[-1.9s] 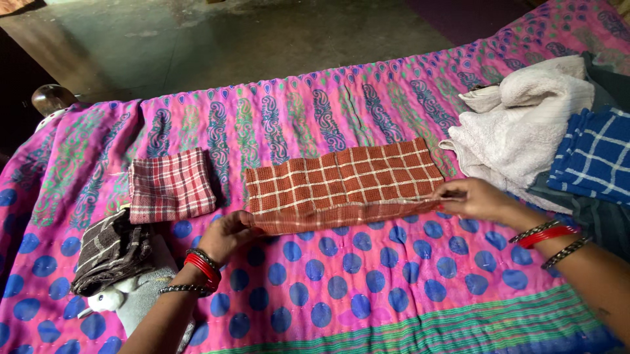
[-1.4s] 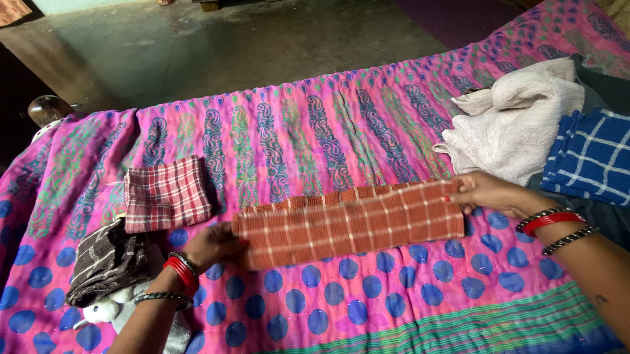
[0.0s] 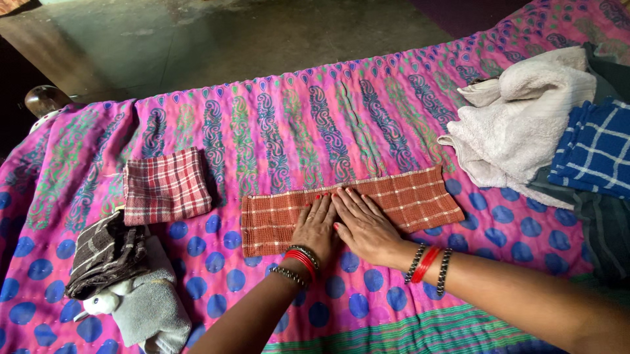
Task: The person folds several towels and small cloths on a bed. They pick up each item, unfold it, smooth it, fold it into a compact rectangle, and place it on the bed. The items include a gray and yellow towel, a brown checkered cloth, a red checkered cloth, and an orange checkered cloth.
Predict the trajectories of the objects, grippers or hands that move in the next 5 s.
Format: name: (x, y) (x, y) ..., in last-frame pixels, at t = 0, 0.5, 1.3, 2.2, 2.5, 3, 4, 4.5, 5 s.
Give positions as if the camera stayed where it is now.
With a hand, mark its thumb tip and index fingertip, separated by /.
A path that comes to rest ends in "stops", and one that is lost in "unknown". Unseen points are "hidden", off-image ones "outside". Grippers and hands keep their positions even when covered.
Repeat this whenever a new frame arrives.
left hand: (340, 228)/(333, 197) (292, 229)/(273, 198) (262, 225)/(237, 202) (260, 221)/(249, 219) (260, 221)/(248, 218) (259, 222)/(247, 219) (257, 224)/(245, 219) (258, 222)/(246, 219) (262, 221)/(258, 218)
right hand: (339, 227)/(338, 194) (393, 207)/(401, 175) (341, 244)/(336, 208) (341, 255)/(346, 210) (343, 256)/(349, 211) (336, 221)/(339, 183) (406, 209)/(420, 173) (406, 209)/(420, 174) (412, 213)/(423, 178)

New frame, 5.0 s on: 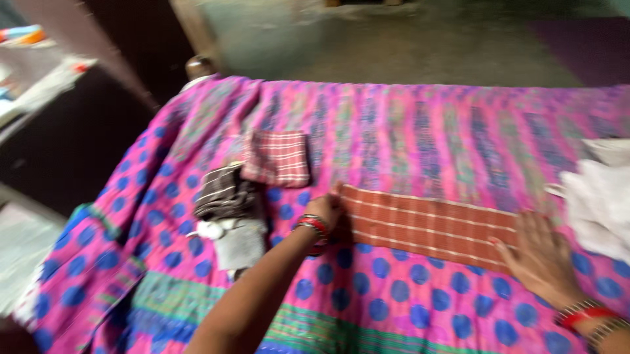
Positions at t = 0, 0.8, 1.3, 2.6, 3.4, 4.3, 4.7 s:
orange checkered cloth: (438, 227) (452, 235) (451, 235) (445, 234) (439, 225) (488, 231) (490, 236)
left hand: (341, 208)/(338, 205) (353, 215)/(344, 205) (353, 213)/(343, 206) (252, 130)/(255, 128) (353, 198)/(339, 192) (457, 247)/(459, 216) (463, 260)/(464, 222)
right hand: (499, 246)/(522, 214) (508, 247)/(535, 220) (503, 241)/(529, 214) (447, 266)/(451, 222) (439, 241)/(432, 223) (521, 230)/(518, 223) (533, 235)/(534, 231)

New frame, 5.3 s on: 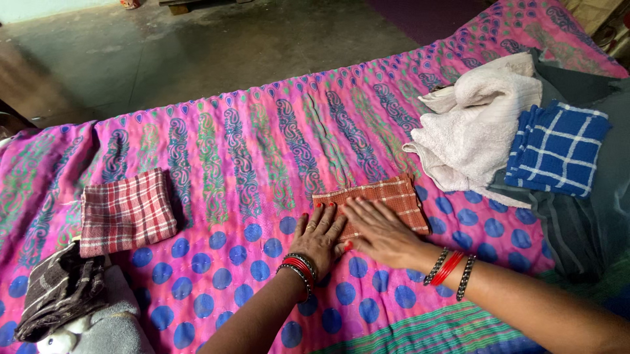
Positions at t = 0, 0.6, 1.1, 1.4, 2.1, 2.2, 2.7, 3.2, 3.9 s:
left hand: (348, 245)/(343, 210) (340, 258)/(336, 219) stops
right hand: (353, 239)/(348, 203) (386, 210)/(381, 180) (386, 209)/(381, 180) (387, 209)/(381, 180) (387, 209)/(381, 179) (387, 209)/(381, 180) (387, 210)/(381, 181) (384, 208)/(379, 179) (358, 218)/(348, 188)

